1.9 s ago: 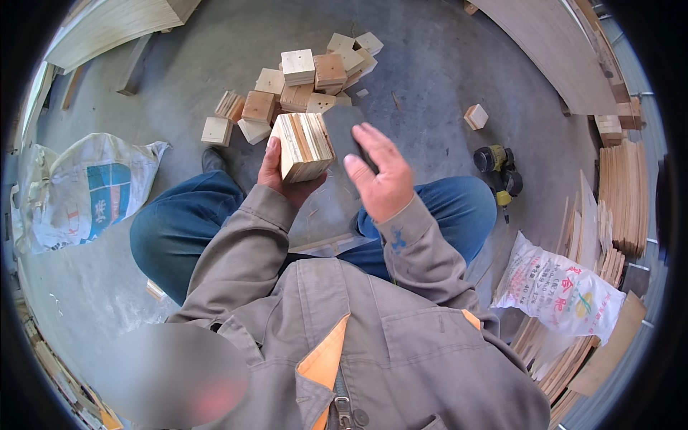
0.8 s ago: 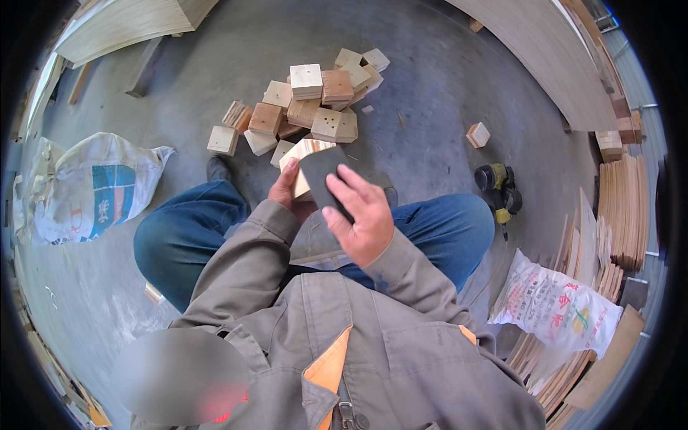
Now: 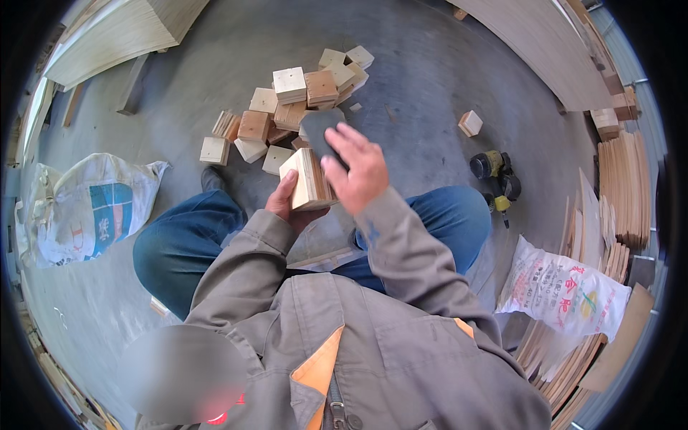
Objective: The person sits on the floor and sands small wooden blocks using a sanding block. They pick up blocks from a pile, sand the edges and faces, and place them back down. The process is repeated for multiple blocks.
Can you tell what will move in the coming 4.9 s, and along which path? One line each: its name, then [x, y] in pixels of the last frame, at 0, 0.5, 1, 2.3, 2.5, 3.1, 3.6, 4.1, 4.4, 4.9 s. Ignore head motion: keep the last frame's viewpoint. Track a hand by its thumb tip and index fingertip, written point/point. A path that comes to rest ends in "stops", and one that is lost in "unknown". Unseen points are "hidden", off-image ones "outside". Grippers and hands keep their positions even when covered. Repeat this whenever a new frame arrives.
layered plywood cube: [307, 178] [295, 173] [306, 178] [280, 164] [282, 164] [300, 170] [294, 167] [291, 168] [282, 165] [287, 167]
dark gray sanding block: [326, 135] [327, 168] [363, 152] [327, 167] [329, 167] [327, 149] [327, 147] [323, 147] [327, 181] [327, 173]
left hand: [288, 170]/[311, 166] [275, 165]/[301, 160] [276, 167]/[308, 160] [259, 160]/[274, 155] [261, 158]/[276, 157] [282, 164]/[295, 160] [277, 163]/[292, 158] [278, 164]/[294, 157] [270, 163]/[284, 156] [277, 164]/[290, 157]
right hand: [328, 164]/[330, 136] [331, 195]/[333, 165] [365, 153]/[373, 138] [331, 172]/[331, 153] [333, 170]/[337, 151] [328, 155]/[334, 133] [326, 161]/[333, 138] [323, 162]/[328, 136] [325, 197]/[328, 168] [326, 189]/[328, 160]

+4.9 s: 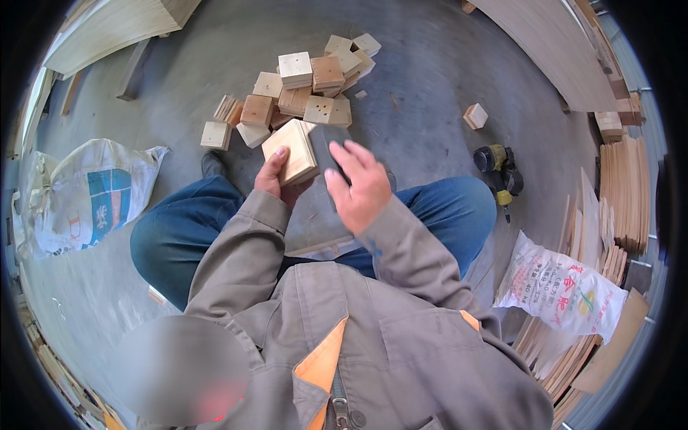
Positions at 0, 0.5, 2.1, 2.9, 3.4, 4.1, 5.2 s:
layered plywood cube: [291, 152] [294, 154] [289, 152] [299, 153] [302, 157] [307, 159] [298, 162]
dark gray sanding block: [333, 158] [329, 141] [336, 166] [342, 134] [343, 145] [362, 140] [371, 138]
left hand: [281, 148]/[294, 142] [283, 149]/[298, 144] [274, 150]/[295, 143] [264, 147]/[297, 137] [275, 152]/[299, 144] [275, 155]/[308, 144] [261, 153]/[294, 141]
right hand: [332, 174]/[335, 145] [328, 159]/[331, 132] [338, 181]/[342, 152] [345, 142]/[352, 118] [340, 163]/[347, 134] [364, 153]/[375, 125] [372, 168]/[380, 135]

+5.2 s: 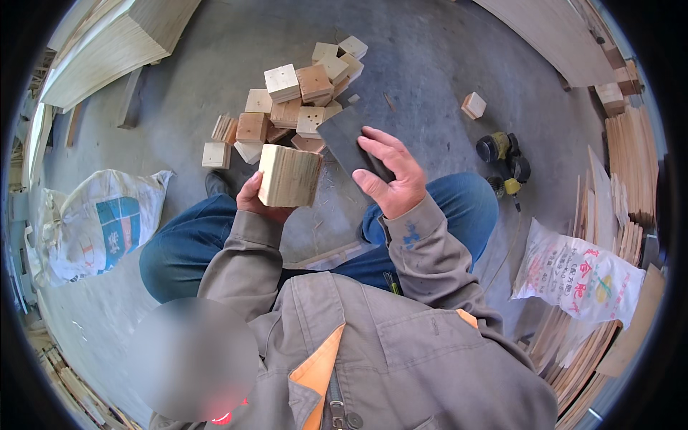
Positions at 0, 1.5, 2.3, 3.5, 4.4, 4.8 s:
layered plywood cube: [290, 176] [272, 179] [269, 180] [290, 178] [289, 176] [309, 182]
dark gray sanding block: [354, 147] [339, 161] [335, 167] [330, 166] [320, 160] [338, 143]
left hand: [252, 173]/[285, 156] [252, 164]/[289, 158] [256, 163]/[288, 159] [251, 163]/[283, 154] [273, 171]/[293, 163] [285, 177]/[306, 166]
right hand: [357, 177]/[362, 143] [343, 179]/[344, 153] [348, 187]/[345, 160] [335, 182]/[338, 157] [327, 187]/[328, 156] [338, 157]/[344, 133]

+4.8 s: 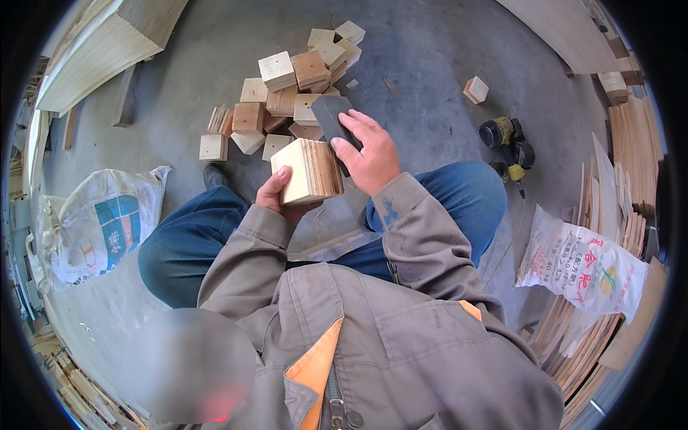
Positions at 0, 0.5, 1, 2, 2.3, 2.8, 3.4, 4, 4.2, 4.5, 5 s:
layered plywood cube: [306, 172] [298, 172] [261, 165] [279, 161] [296, 168] [290, 166] [286, 171] [285, 167] [284, 169] [282, 168] [289, 171]
dark gray sanding block: [335, 130] [328, 133] [377, 128] [311, 175] [304, 116] [290, 116] [298, 138] [308, 155] [302, 166] [295, 147] [295, 123]
left hand: [281, 168]/[303, 155] [280, 171]/[299, 158] [273, 162]/[247, 147] [266, 157]/[286, 148] [280, 158]/[300, 145] [273, 157]/[292, 146] [271, 161]/[288, 151] [269, 161]/[290, 148] [272, 160]/[291, 148] [264, 161]/[285, 147] [272, 160]/[293, 150]
right hand: [336, 145]/[341, 119] [330, 154]/[334, 127] [373, 140]/[389, 117] [317, 203]/[316, 167] [307, 139]/[307, 108] [294, 140]/[295, 109] [301, 163]/[301, 129] [311, 180]/[309, 146] [307, 187]/[303, 153] [299, 173]/[295, 138] [299, 150]/[300, 119]

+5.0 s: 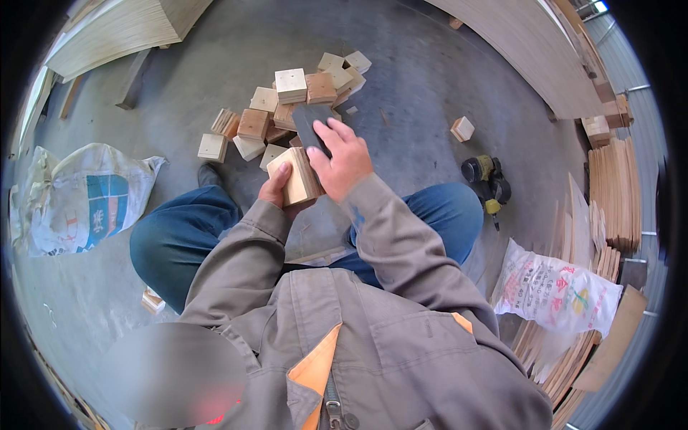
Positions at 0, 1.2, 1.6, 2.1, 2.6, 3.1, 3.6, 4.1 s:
layered plywood cube: [295, 176] [294, 169] [290, 162] [283, 155] [283, 156] [300, 175] [299, 167] [302, 165]
dark gray sanding block: [315, 131] [332, 150] [353, 176] [347, 182] [371, 178] [325, 163] [330, 157] [341, 155]
left hand: [282, 163]/[299, 159] [278, 158]/[295, 155] [270, 153]/[285, 150] [255, 150]/[276, 143] [283, 167]/[276, 138] [316, 192]/[294, 147] stops
right hand: [315, 155]/[319, 128] [331, 172]/[336, 144] [353, 198]/[360, 167] [346, 201]/[355, 171] [359, 184]/[372, 163] [332, 189]/[337, 157] [338, 187]/[342, 159] [347, 185]/[351, 158]

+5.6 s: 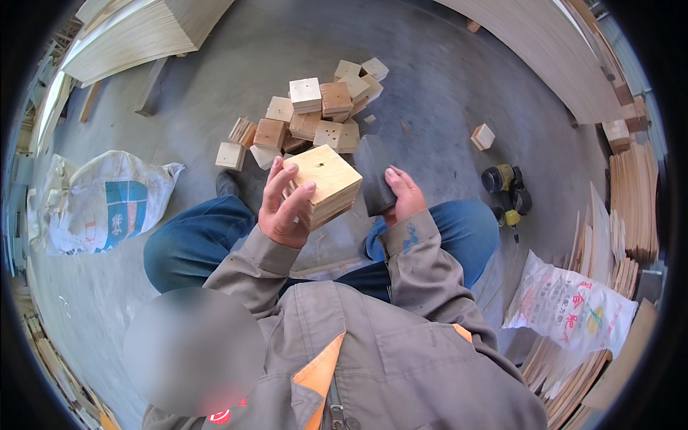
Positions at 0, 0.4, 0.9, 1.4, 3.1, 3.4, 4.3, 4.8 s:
dark gray sanding block: [374, 174] [356, 192] [349, 180] [347, 175] [341, 197] [343, 155] [352, 203] [346, 180]
left hand: [320, 207]/[315, 189] [319, 208]/[323, 183] [300, 187]/[282, 153] [294, 190]/[310, 172] [313, 189]/[300, 171] [320, 191]/[306, 172] [303, 186]/[299, 172] [305, 183]/[302, 170]
right hand: [389, 170]/[382, 165] [366, 176]/[356, 170] [356, 177]/[351, 169] [351, 180]/[351, 167] [343, 220]/[342, 191] [341, 182]/[344, 153] [352, 219]/[358, 189] [353, 196]/[356, 169]

